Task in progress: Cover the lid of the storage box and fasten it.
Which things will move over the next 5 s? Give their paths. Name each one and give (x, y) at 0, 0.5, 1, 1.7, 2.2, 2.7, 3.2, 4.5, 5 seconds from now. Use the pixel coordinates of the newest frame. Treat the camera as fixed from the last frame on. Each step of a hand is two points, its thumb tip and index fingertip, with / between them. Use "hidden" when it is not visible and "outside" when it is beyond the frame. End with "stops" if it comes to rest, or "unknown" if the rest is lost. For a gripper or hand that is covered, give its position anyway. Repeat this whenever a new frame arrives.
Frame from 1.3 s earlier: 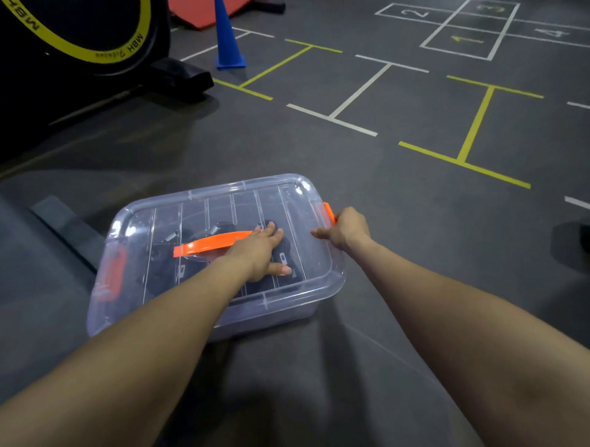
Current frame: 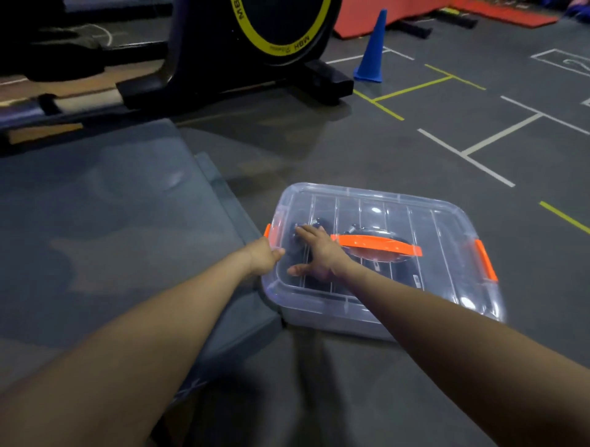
clear plastic storage box with orange-handled lid: (380, 258) (381, 258) (382, 259) (382, 258) (382, 259) (381, 259) (383, 266) (328, 194) (332, 195)
left hand: (281, 248)/(273, 248) (287, 254)/(269, 250) (285, 259)/(270, 225) (284, 255)/(276, 225) (281, 250)/(275, 224) (280, 250)/(282, 228) (382, 321)/(377, 283) (305, 232)/(310, 213) (367, 257)/(358, 238)
right hand: (287, 273)/(297, 224) (289, 273)/(299, 226) (289, 273)/(298, 226) (289, 272)/(298, 226) (288, 272)/(298, 226) (291, 271)/(298, 227) (412, 331)/(401, 279) (321, 232)/(325, 227) (388, 243)/(377, 228)

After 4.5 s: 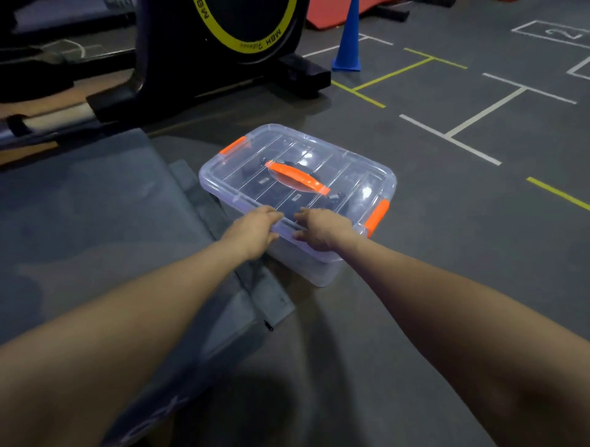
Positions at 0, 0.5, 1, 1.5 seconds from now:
clear plastic storage box with orange-handled lid: (297, 192) (300, 193) (280, 204) (283, 199)
left hand: (276, 233)/(281, 212) (341, 253)/(331, 234) (273, 272)/(269, 256) (278, 266)/(281, 252)
right hand: (294, 231)/(299, 225) (363, 236)/(352, 222) (313, 264)/(301, 234) (327, 254)/(310, 227)

